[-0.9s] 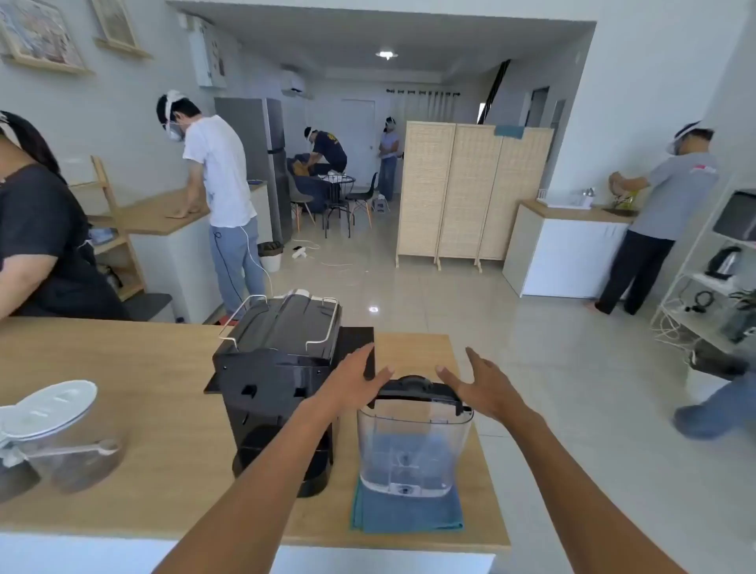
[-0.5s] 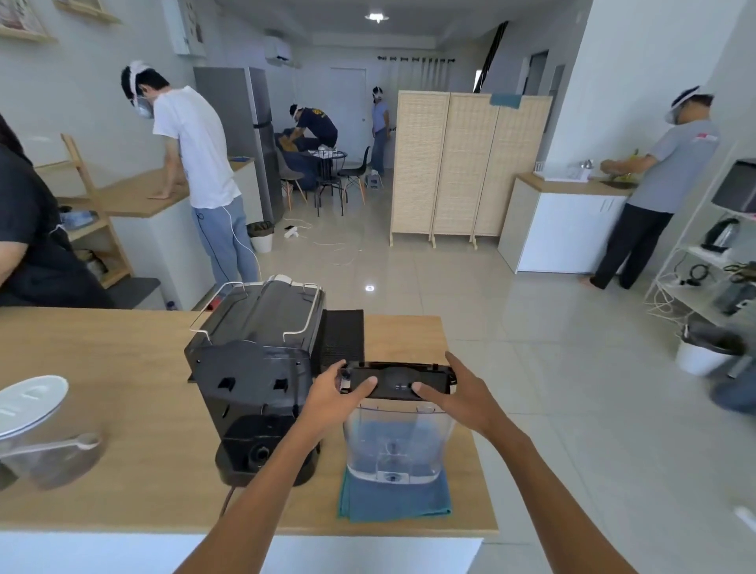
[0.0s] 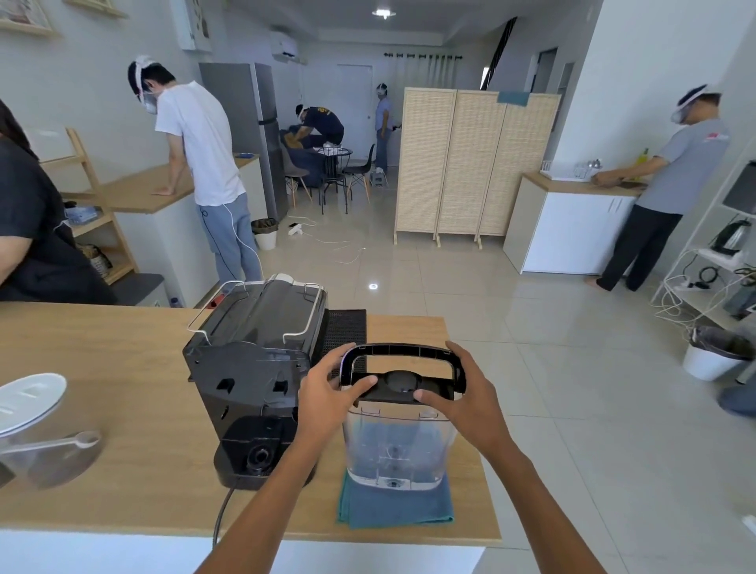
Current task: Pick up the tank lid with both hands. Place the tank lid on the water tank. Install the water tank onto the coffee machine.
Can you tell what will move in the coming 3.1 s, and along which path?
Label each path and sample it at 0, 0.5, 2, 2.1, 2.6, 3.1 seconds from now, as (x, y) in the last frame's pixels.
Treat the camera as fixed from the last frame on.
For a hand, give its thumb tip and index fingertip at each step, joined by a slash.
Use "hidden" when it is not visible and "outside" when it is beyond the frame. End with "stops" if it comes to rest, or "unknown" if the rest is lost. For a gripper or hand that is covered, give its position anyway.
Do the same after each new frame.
black tank lid: (402, 381) (402, 378) (368, 388) (345, 380) (235, 377) (212, 366)
clear plastic water tank: (399, 445) (399, 445) (374, 447) (352, 444) (252, 439) (231, 428)
left hand: (371, 382)/(353, 348) (372, 362)/(365, 348) (362, 431)/(322, 349) (337, 425)/(296, 343) (225, 415)/(197, 343) (196, 398)/(175, 332)
right hand: (414, 395)/(445, 345) (431, 370)/(436, 358) (379, 432)/(413, 349) (358, 428)/(395, 341) (239, 419)/(302, 336) (218, 401)/(290, 325)

